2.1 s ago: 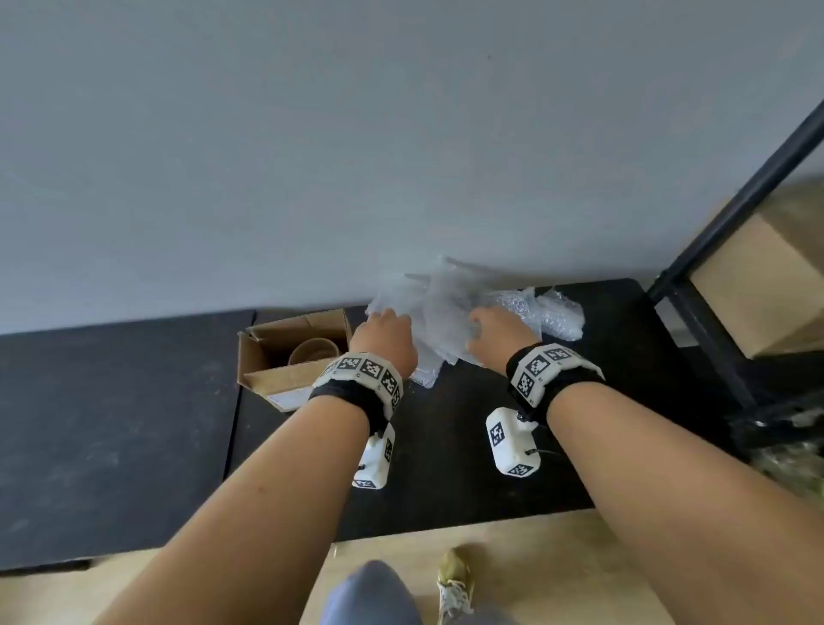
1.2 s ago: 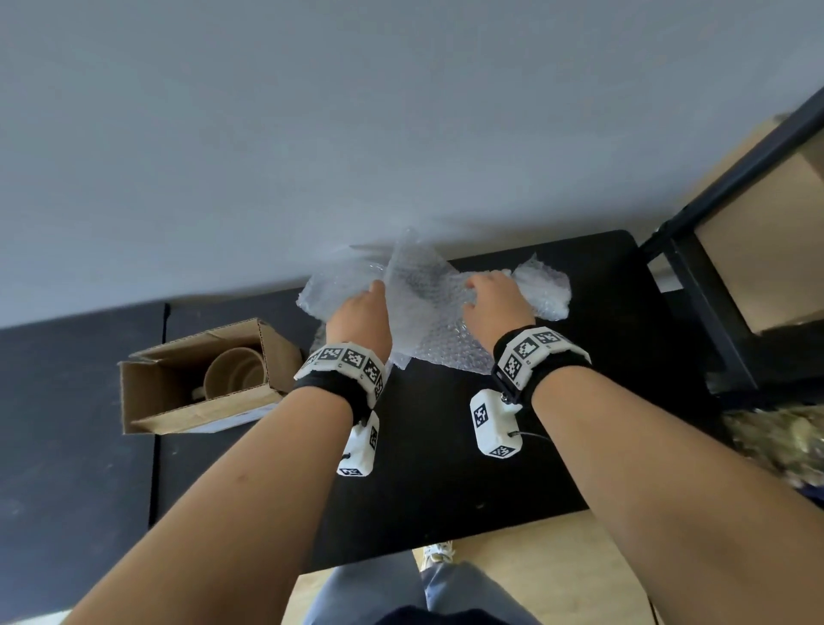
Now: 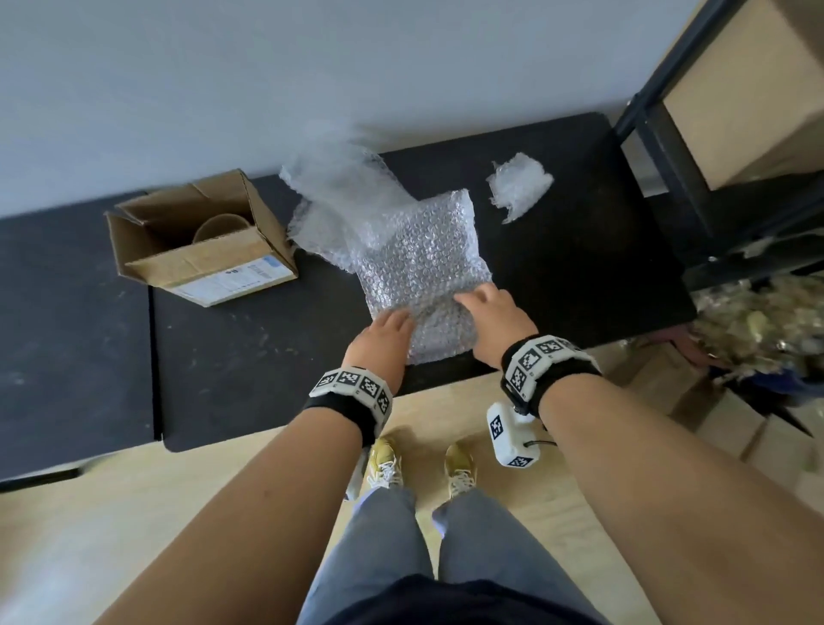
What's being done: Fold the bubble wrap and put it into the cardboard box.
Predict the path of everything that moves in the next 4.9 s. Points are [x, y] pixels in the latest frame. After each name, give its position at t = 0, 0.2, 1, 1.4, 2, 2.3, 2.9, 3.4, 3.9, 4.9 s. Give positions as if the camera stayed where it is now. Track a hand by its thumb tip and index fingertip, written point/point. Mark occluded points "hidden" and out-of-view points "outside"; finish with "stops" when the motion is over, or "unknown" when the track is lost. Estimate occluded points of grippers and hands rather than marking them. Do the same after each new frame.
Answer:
large bubble wrap sheet: [422, 271] [425, 281] [416, 302] [412, 298] [399, 287] [337, 249] [157, 171] [169, 209] [193, 223] [192, 231]
left hand: [396, 353]/[416, 311] [395, 352]/[412, 331] [372, 321]/[367, 330] [373, 314]/[344, 312] [342, 304]/[331, 299] [261, 268]/[259, 265] [89, 197]/[76, 178] [125, 252]/[120, 230] [150, 262]/[146, 242] [162, 271]/[177, 266]
right hand: [482, 340]/[458, 298] [488, 337]/[467, 310] [465, 265]/[473, 284] [453, 267]/[474, 251] [448, 273]/[449, 260] [398, 240]/[398, 207] [227, 172]/[226, 146] [234, 201]/[230, 192] [255, 222]/[241, 209] [232, 211]/[220, 185]

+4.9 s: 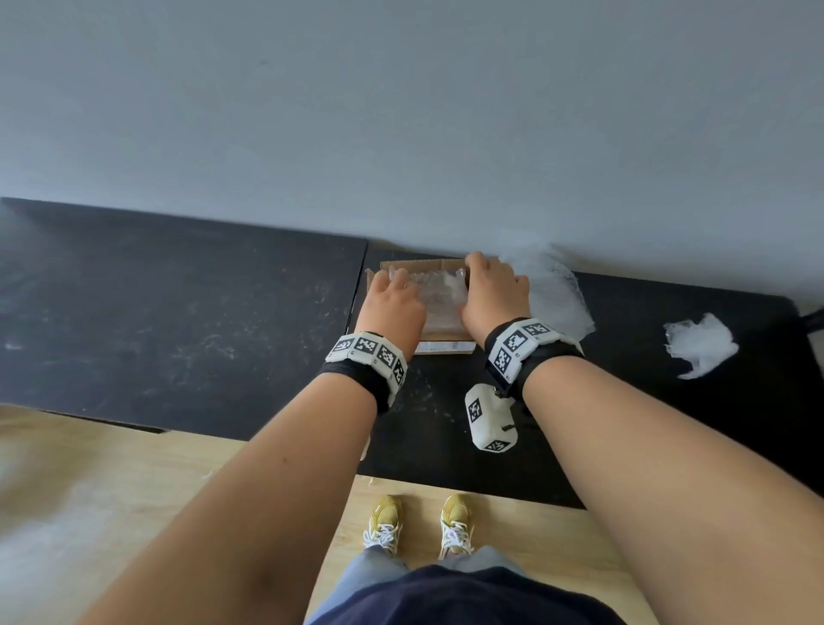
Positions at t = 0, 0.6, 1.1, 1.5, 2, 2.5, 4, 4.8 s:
large bubble wrap sheet: [434, 298] [435, 305] [431, 309] [436, 309] [431, 313] [435, 314] [436, 313] [410, 310]
left hand: [403, 321]/[409, 319] [404, 322]/[399, 324] [414, 304]/[412, 304] [399, 306]/[400, 304] [408, 312]/[406, 307] [413, 301]/[413, 296] [411, 314]/[410, 296] [512, 293]/[530, 282]
right hand: [471, 292]/[469, 270] [472, 320]/[468, 319] [464, 315]/[457, 307] [483, 322]/[478, 325] [470, 304]/[465, 301] [467, 299]/[456, 293] [467, 316]/[459, 303] [603, 333]/[598, 307]

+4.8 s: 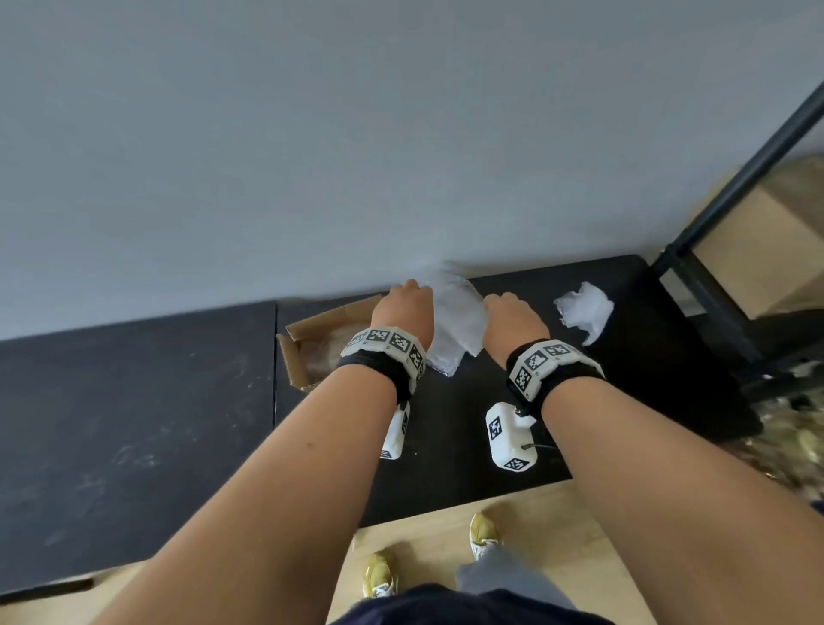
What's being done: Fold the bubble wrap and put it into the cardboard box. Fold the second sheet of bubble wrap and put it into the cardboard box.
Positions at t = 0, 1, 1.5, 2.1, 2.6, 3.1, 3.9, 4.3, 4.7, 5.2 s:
medium bubble wrap sheet: [452, 307] [438, 303] [438, 268] [433, 252] [411, 264] [338, 319] [349, 340] [350, 340] [353, 337] [352, 349]
left hand: [411, 313]/[425, 298] [444, 311]/[411, 283] [460, 281]/[419, 275] [421, 260]/[407, 276] [384, 274]/[380, 271] [300, 332]/[292, 325] [301, 362]/[303, 343] [318, 349]/[306, 320] [301, 349]/[319, 335] [319, 359]/[323, 349]
right hand: [497, 324]/[489, 304] [485, 310]/[486, 302] [485, 262]/[497, 259] [494, 261]/[491, 230] [484, 258]/[466, 214] [379, 297]/[361, 287] [390, 338]/[363, 335] [368, 341]/[369, 311] [385, 325]/[369, 318] [381, 329]/[367, 324]

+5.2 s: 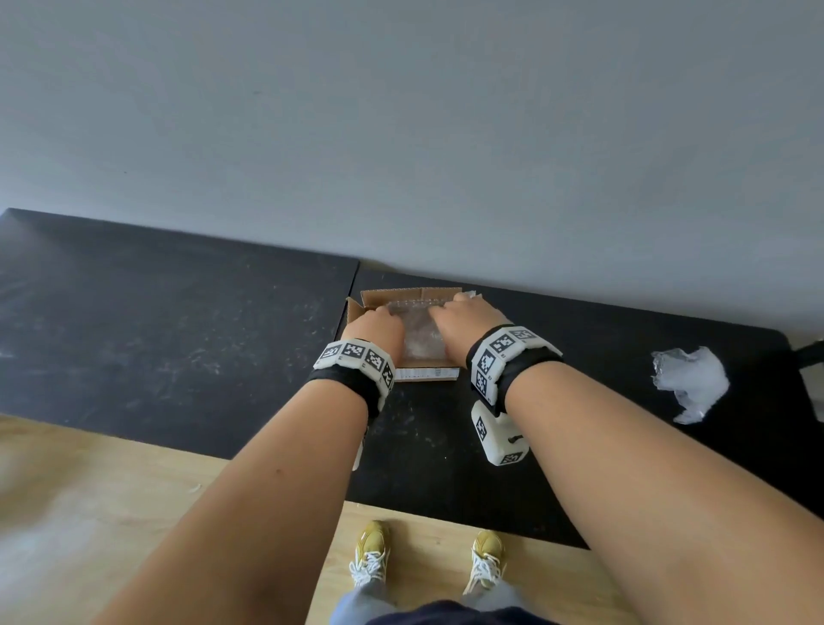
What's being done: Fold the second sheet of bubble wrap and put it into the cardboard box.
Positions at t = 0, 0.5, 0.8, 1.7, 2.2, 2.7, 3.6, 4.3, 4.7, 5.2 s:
left hand: [385, 333]/[391, 324] [389, 329]/[392, 311] [392, 328]/[396, 314] [398, 343]/[416, 301] [399, 344]/[422, 307] [389, 332]/[391, 328] [382, 335]/[385, 326] [392, 346]/[376, 314] [387, 345]/[381, 313] [409, 327]/[408, 304]
right hand: [454, 325]/[441, 314] [448, 337]/[425, 312] [454, 335]/[445, 329] [456, 342]/[447, 314] [464, 327]/[455, 320] [461, 331]/[449, 324] [446, 330]/[444, 311] [442, 335]/[449, 320] [446, 332]/[453, 324] [511, 311]/[498, 303]

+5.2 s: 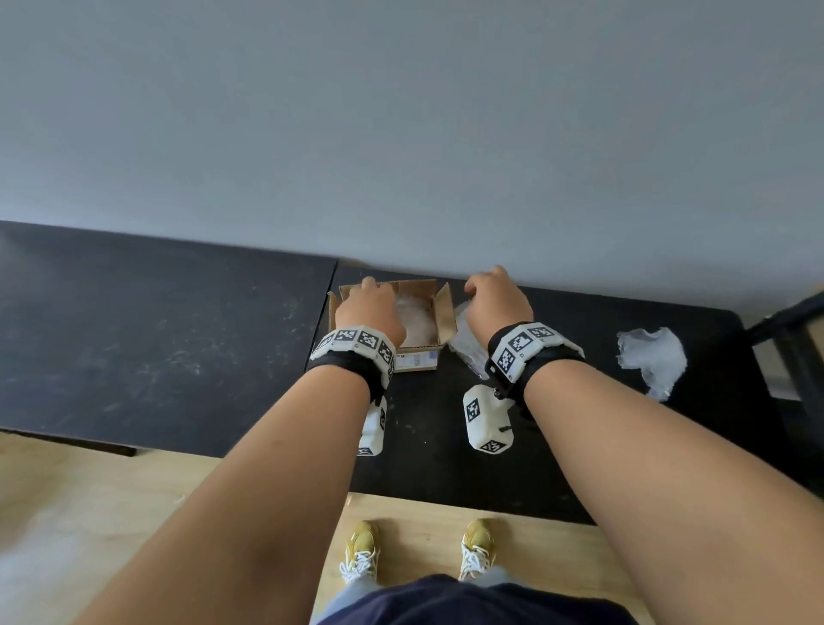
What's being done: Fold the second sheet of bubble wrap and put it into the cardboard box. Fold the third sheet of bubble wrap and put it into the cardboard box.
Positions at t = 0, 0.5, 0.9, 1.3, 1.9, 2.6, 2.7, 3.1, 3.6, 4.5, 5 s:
small bubble wrap sheet: [466, 341] [466, 341] [477, 338] [487, 352] [511, 341] [526, 328] [524, 313] [469, 277] [378, 286] [354, 316] [351, 326]
left hand: [383, 317]/[382, 297] [490, 337]/[503, 315] [478, 377]/[475, 352] [477, 385]/[485, 355] [501, 352]/[459, 322] [522, 334]/[510, 312] [516, 315]/[501, 302] [443, 280]/[424, 261] [328, 304]/[320, 312] [309, 320]/[314, 317] [305, 326]/[313, 325]
right hand: [479, 298]/[467, 292] [560, 329]/[545, 315] [534, 343]/[526, 334] [518, 349]/[512, 337] [547, 345]/[536, 304] [557, 335]/[545, 318] [547, 317]/[548, 302] [499, 281]/[527, 271] [391, 293]/[384, 283] [358, 324]/[355, 302] [338, 325]/[345, 320]

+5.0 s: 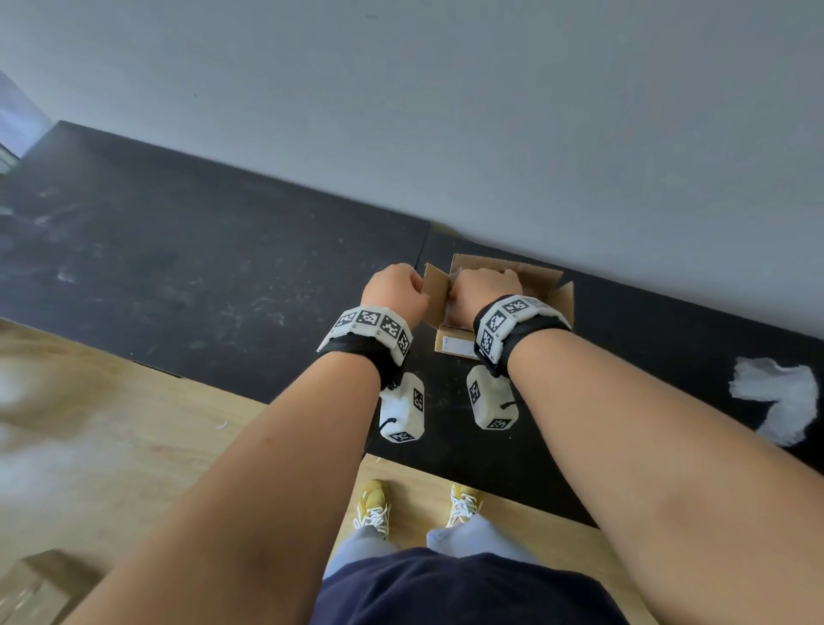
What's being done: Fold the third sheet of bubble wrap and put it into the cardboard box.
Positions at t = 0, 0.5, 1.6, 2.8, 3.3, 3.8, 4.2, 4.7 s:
small bubble wrap sheet: [452, 303] [458, 296] [455, 308] [454, 308] [473, 304] [456, 298] stops
left hand: [417, 299]/[423, 298] [419, 296]/[422, 296] [429, 289]/[426, 288] [427, 286]/[426, 288] [427, 292]/[431, 293] [424, 286]/[429, 288] [426, 283]/[429, 287] [432, 287]/[436, 289]
right hand: [444, 301]/[448, 296] [452, 298]/[442, 301] [450, 299]/[448, 305] [454, 316]/[456, 311] [499, 300]/[495, 287] [461, 316]/[462, 308] [454, 295]/[461, 304] [472, 305]/[465, 297]

